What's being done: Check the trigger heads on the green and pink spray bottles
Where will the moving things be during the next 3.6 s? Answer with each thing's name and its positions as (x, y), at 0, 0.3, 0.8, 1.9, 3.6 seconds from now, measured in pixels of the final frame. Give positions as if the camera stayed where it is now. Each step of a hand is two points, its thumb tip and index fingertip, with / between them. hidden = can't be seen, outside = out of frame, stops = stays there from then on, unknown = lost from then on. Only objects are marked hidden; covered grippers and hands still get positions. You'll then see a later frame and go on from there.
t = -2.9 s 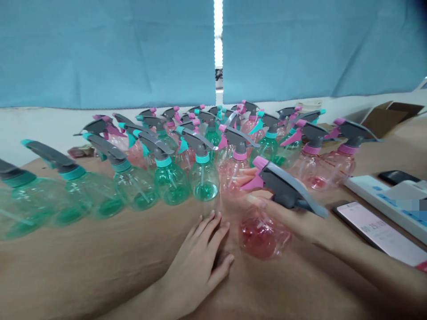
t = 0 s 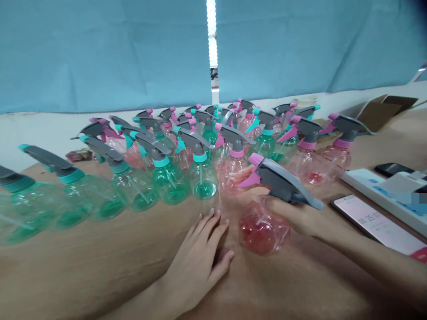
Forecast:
right hand: (259, 196)/(252, 187) (262, 196)/(256, 187) (264, 202)/(260, 194) (256, 195)/(248, 187) unknown

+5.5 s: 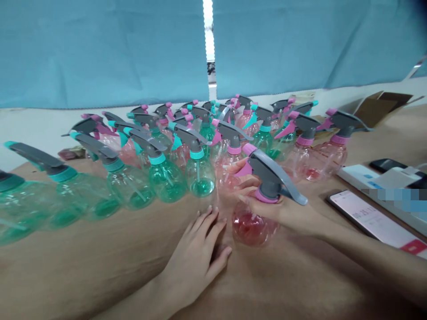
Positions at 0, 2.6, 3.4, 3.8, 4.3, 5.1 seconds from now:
pink spray bottle with grey trigger head: (260, 204) hidden (303, 216) (278, 171) (265, 158) (264, 156)
left hand: (228, 249)/(227, 223) (227, 246)/(227, 223) (236, 270)/(238, 238) (255, 251)/(257, 224) (263, 230)/(263, 209) (263, 231)/(264, 210)

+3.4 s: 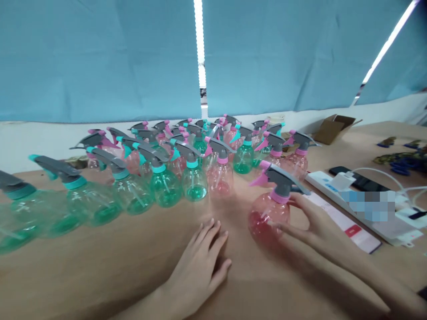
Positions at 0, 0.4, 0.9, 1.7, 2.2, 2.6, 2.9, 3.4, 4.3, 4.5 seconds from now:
pink spray bottle with grey trigger head: (273, 209) (256, 177) (248, 167) (247, 165) stops
pink spray bottle with grey trigger head: (274, 156) (274, 156) (274, 156) (274, 156) (274, 156) (272, 160) (278, 165) (284, 200) (227, 228) (227, 227)
left hand: (226, 260)/(228, 234) (242, 244)/(243, 222) (248, 227)/(248, 209) (248, 227)/(249, 210) (247, 226)/(248, 210) (248, 225)/(249, 210) (248, 224)/(250, 210) (263, 239)/(253, 200) (243, 267)/(226, 209) (243, 273)/(229, 209)
right hand: (273, 220)/(277, 198) (258, 187)/(260, 175) (246, 175)/(251, 164) (245, 172)/(249, 162) (283, 162)/(283, 160) (266, 161)/(275, 155) (268, 165)/(280, 160) (275, 209)/(288, 201) (207, 228)/(192, 205) (212, 228)/(198, 209)

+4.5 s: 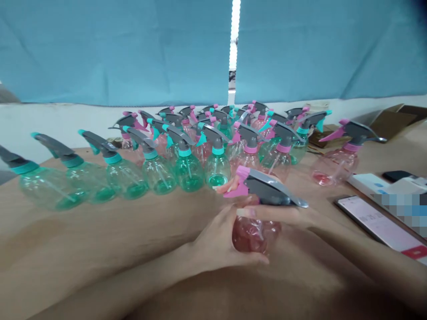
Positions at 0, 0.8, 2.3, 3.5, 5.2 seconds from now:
pink spray bottle with grey trigger head: (258, 218) (269, 191) (274, 192) (273, 195) (275, 189)
left hand: (269, 267)/(256, 200) (241, 234)/(240, 206) stops
right hand: (242, 215)/(226, 194) (251, 187)/(250, 185) (263, 194)/(264, 196) (253, 193)/(252, 195) (265, 192)/(276, 197)

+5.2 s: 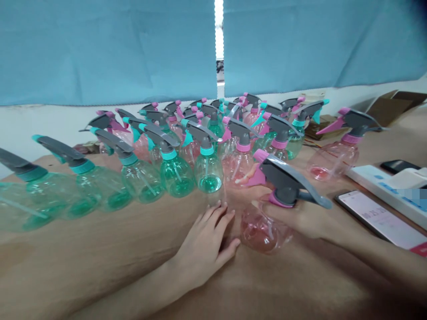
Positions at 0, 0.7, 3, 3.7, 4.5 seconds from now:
right hand: (260, 199)/(273, 206) (256, 201)/(255, 199) (261, 197)/(267, 206) (249, 197)/(258, 203) (253, 200)/(260, 202)

